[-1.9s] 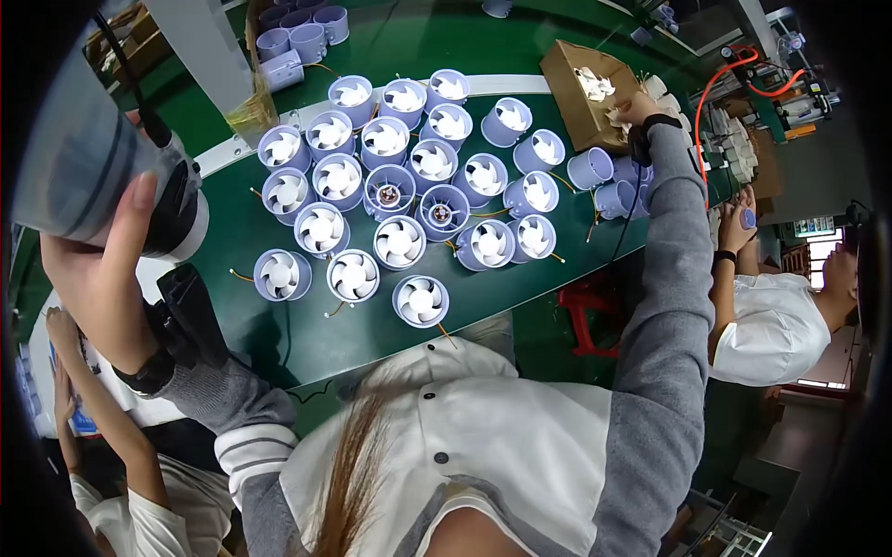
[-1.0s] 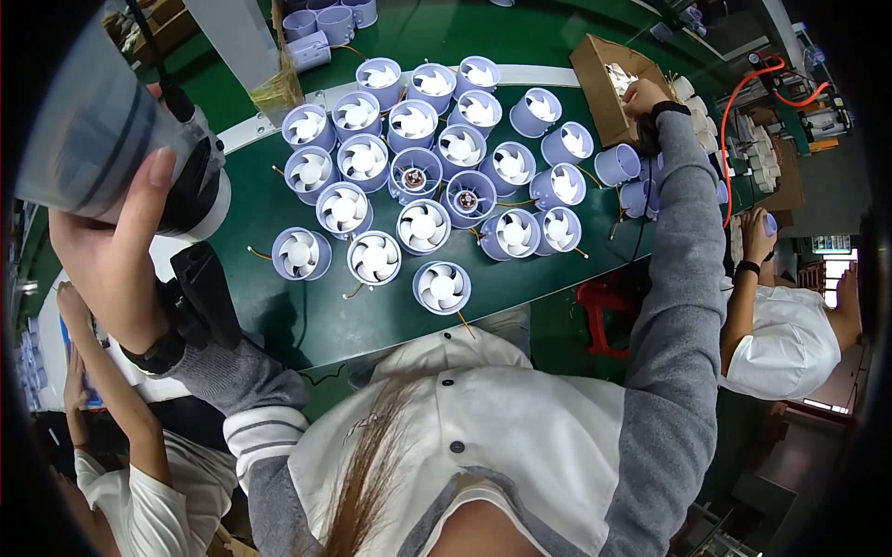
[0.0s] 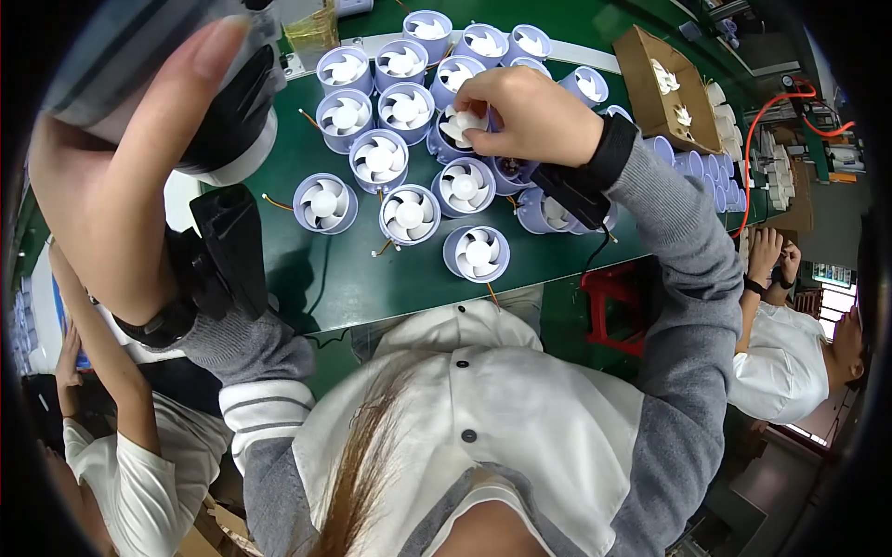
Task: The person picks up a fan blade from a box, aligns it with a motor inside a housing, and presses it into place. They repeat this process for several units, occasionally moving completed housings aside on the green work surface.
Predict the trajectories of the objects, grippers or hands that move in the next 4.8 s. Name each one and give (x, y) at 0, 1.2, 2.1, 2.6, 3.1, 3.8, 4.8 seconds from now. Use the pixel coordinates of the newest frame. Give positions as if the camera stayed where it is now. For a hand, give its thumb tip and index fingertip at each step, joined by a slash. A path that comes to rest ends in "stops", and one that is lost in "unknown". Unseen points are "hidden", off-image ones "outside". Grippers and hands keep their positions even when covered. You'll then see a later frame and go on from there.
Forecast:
hanging cylindrical dispenser with green cap: (160, 70) (169, 49) (172, 68) (172, 76) (182, 56) (127, 73) (149, 68)
white fan blade: (683, 117) (683, 117) (683, 117) (683, 117) (683, 117) (683, 121) (576, 166)
left hand: (171, 86)/(139, 56) (203, 76)/(159, 34) (263, 57)/outside (226, 96)/(180, 49) (213, 81)/(173, 43) (210, 48)/(164, 2) (180, 52)/(145, 22)
right hand: (477, 133)/(471, 116) (469, 122)/(472, 114) (459, 128)/(462, 110) (466, 124)/(470, 110) (452, 122)/(460, 111) (682, 120)/(687, 117) (604, 175)/(589, 130)

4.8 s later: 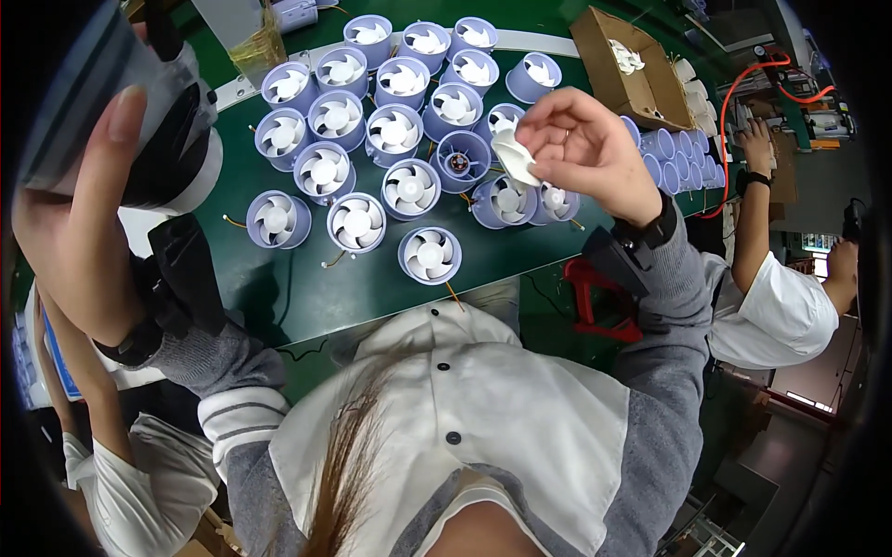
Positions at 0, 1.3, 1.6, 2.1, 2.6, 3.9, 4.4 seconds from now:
hanging cylindrical dispenser with green cap: (111, 111) (144, 138) (144, 137) (153, 108) (154, 116) outside outside
white fan blade: (513, 157) (459, 144) (453, 156) (454, 154) (453, 154) (453, 155) hidden
large bunch of purple housings with blades: (387, 150) (387, 150) (387, 150) (387, 150) (387, 150) (400, 160) (347, 183)
left hand: (119, 113)/(93, 84) (130, 207)/(98, 164) (98, 237)/(74, 200) (168, 123)/(138, 65) (156, 132)/(129, 87) (430, 258)/(453, 184) (334, 274)/(361, 210)
right hand: (545, 163)/(526, 118) (484, 155)/(460, 131) (475, 165)/(460, 150) (469, 166)/(467, 160) (467, 155)/(475, 151) (521, 237)/(510, 138) (433, 263)/(429, 164)

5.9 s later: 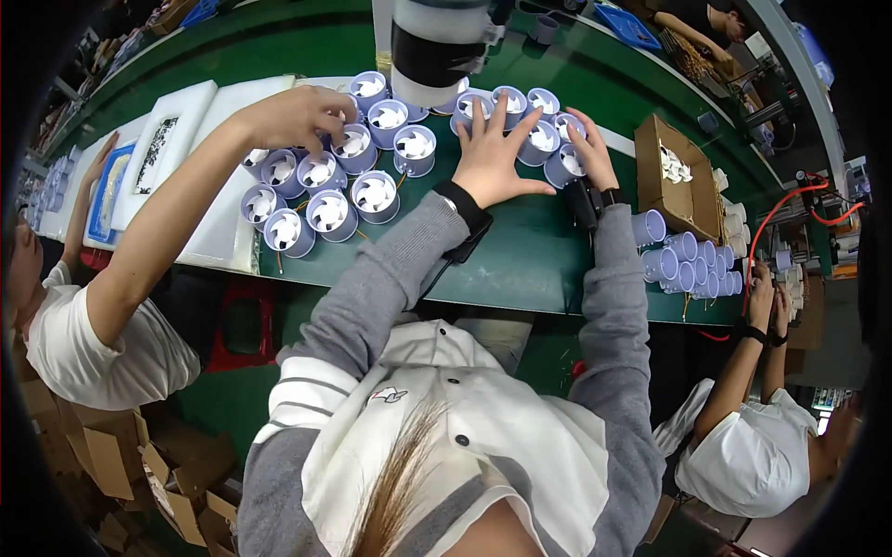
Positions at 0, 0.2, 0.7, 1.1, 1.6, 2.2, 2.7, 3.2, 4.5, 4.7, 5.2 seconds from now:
hanging cylindrical dispenser with green cap: (439, 35) (439, 35) (439, 35) (439, 35) (439, 35) (439, 35) (439, 35) (439, 35) outside outside outside
small bunch of purple housings with blades: (530, 132) (516, 143) (458, 167) (457, 148) (440, 137) (412, 138) (398, 126) (420, 132) (454, 114) stops
bunch of five purple motor housings: (658, 248) (658, 248) (658, 248) (658, 248) (658, 248) (658, 248) (658, 248) (658, 248) (637, 238) (603, 226) (566, 213)
left hand: (536, 190)/(532, 128) (534, 210)/(532, 148) (486, 235)/(481, 171) (478, 230)/(490, 184) (446, 198)/(447, 188) (364, 245)/(339, 208) (420, 270)/(422, 246) (422, 239)/(421, 213) outside outside outside
right hand: (564, 121)/(564, 105) (546, 148)/(545, 130) (500, 156)/(496, 140) (498, 136)/(498, 105) (511, 125)/(505, 128) (441, 177)/(471, 113) (537, 139)/(554, 120) (468, 151)/(483, 109) (607, 277)/(633, 237) (573, 276)/(598, 226) (689, 243)/(718, 234)

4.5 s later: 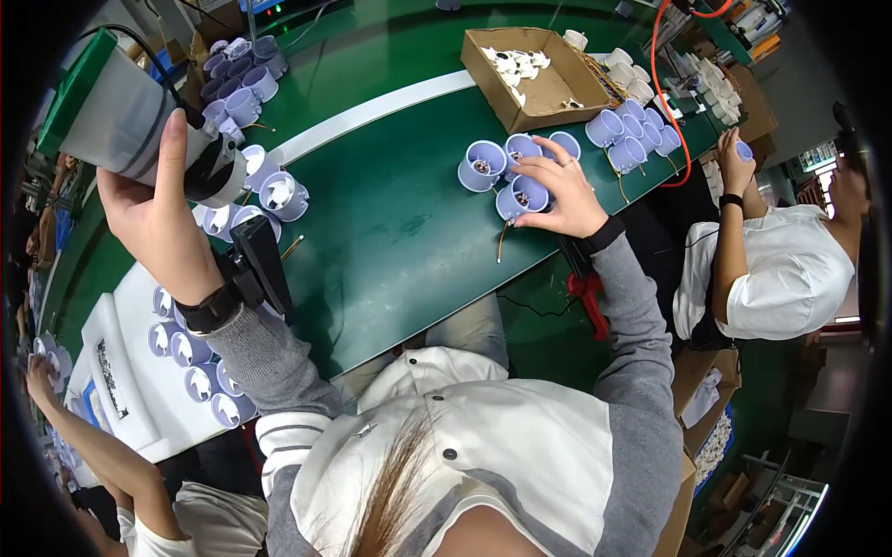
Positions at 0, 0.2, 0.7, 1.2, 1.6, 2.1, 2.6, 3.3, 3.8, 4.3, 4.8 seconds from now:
hanging cylindrical dispenser with green cap: (132, 123) (132, 126) (122, 158) (121, 159) (137, 154) (122, 175) (136, 159) (131, 158) (137, 148) (132, 146) (148, 139)
bunch of five purple motor housings: (519, 170) (471, 189) (419, 211) (419, 211) (419, 211) (419, 211) (419, 211) (419, 211) (419, 211) (419, 211) (408, 214)
bunch of four purple motor housings: (622, 136) (622, 136) (614, 132) (614, 151) (567, 163) (490, 179) (490, 179) (490, 179) (490, 179) (490, 179) (463, 192)
purple motor housing: hidden hidden hidden (611, 118) (611, 118) (584, 130) (544, 155) (522, 159) (522, 159) (522, 159) (506, 146)
pair of purple motor housings: (662, 134) (662, 134) (662, 134) (662, 134) (662, 134) (662, 134) (662, 134) (660, 130) (599, 175) (535, 206) (511, 212)
left hand: (175, 109)/(144, 119) (168, 119)/(137, 128) (150, 143)/(127, 143) (152, 149)/(129, 151) (159, 140)/(134, 138) (173, 136)/(144, 133) (164, 137)/(138, 134) (163, 145)/(140, 140) (178, 128)/(142, 128) (152, 147)/(108, 158) (141, 148)/(107, 157)
right hand: (517, 225)/(516, 171) (479, 252)/(469, 189) (581, 131)/(605, 101) (607, 159)/(616, 130) (572, 192)/(574, 152) (580, 156)/(595, 127) (539, 202)/(541, 171) (656, 130)/(672, 127) (606, 205)/(612, 191) (537, 250)/(536, 211) (509, 270)/(504, 186)

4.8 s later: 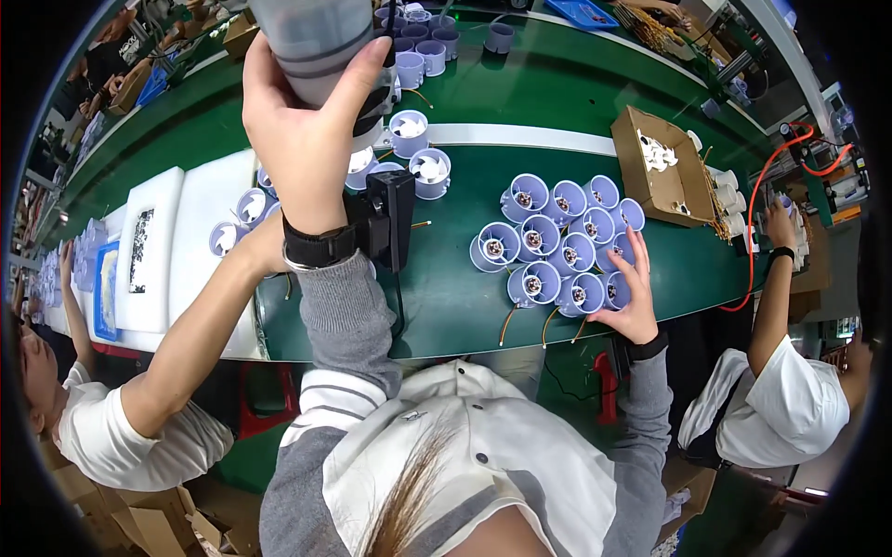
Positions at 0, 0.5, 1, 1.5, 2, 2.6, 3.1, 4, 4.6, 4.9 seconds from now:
hanging cylindrical dispenser with green cap: (318, 42) (343, 52) (336, 39) (288, 20) (293, 22) (297, 33) (297, 56) (618, 108) stops
small bunch of purple housings with blades: (404, 160) (404, 160) (404, 160) (404, 160) (404, 160) (404, 160) (404, 160) (386, 203) (305, 193) (307, 189)
bunch of five purple motor housings: (530, 237) (525, 237) (501, 231) (496, 237) stops
bunch of four purple motor housings: (585, 240) (577, 239) (546, 238) (541, 261) stops
purple motor housing: (627, 217) (608, 203) (605, 210) stops
pair of purple motor housings: (617, 273) (611, 267) (564, 276) (571, 284) stops
bunch of three purple motor housings: hidden hidden hidden (412, 66) (450, 64) (512, 147) (517, 138) stops
left hand: (373, 42)/(309, 25) (390, 45)/(328, 27) (388, 33)/(328, 16) (354, 36)/(277, 20) (354, 25)/(268, 11) (345, 14)/(287, 8) (358, 18)/(291, 4) (430, 247)/(402, 211) (328, 209)/(296, 192) (322, 214)/(322, 180)
right hand: (582, 320)/(609, 249) (591, 321)/(600, 236) (555, 322)/(562, 247) (430, 76)/(415, 64) (459, 67)/(456, 59) (523, 144)/(512, 136) (571, 139)/(552, 123) (598, 334)/(623, 301) (593, 321)/(621, 286) (555, 318)/(598, 275)

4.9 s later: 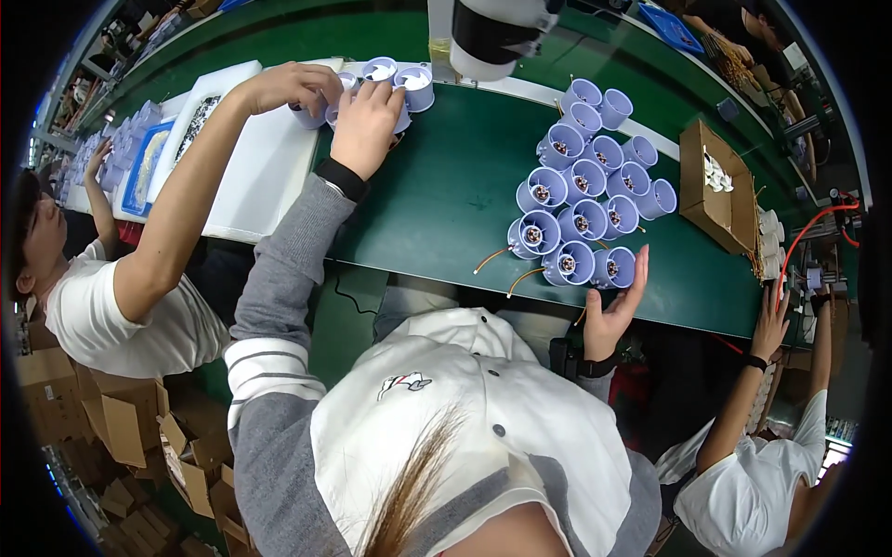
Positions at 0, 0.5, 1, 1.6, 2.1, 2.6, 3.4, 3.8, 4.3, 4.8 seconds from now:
hanging cylindrical dispenser with green cap: (495, 28) (495, 28) (488, 3) outside outside outside outside outside stops
purple motor housing: (658, 199) (658, 199) (658, 199) (632, 199) stops
small bunch of purple motor housings: hidden hidden hidden (558, 10) (558, 10) (508, 10) (514, 38) (653, 99) (656, 156) (656, 156)
purple motor housing: (491, 39) (491, 39) (491, 39) (491, 39) (491, 39) (491, 39) (491, 39) (491, 39) (491, 39) (559, 58)
left hand: (390, 126)/(400, 93) (493, 121)/(460, 44) (562, 19)/outside outside outside outside outside outside outside outside
right hand: (590, 284)/(640, 254) (572, 278)/(624, 242) (661, 228)/(680, 197) (645, 165)/(618, 142) (613, 115)/(592, 104) (509, 32)/(498, 28) (516, 57)/(511, 51) (661, 125)/(654, 111) (587, 98)/(580, 83) (563, 87)/(539, 48)

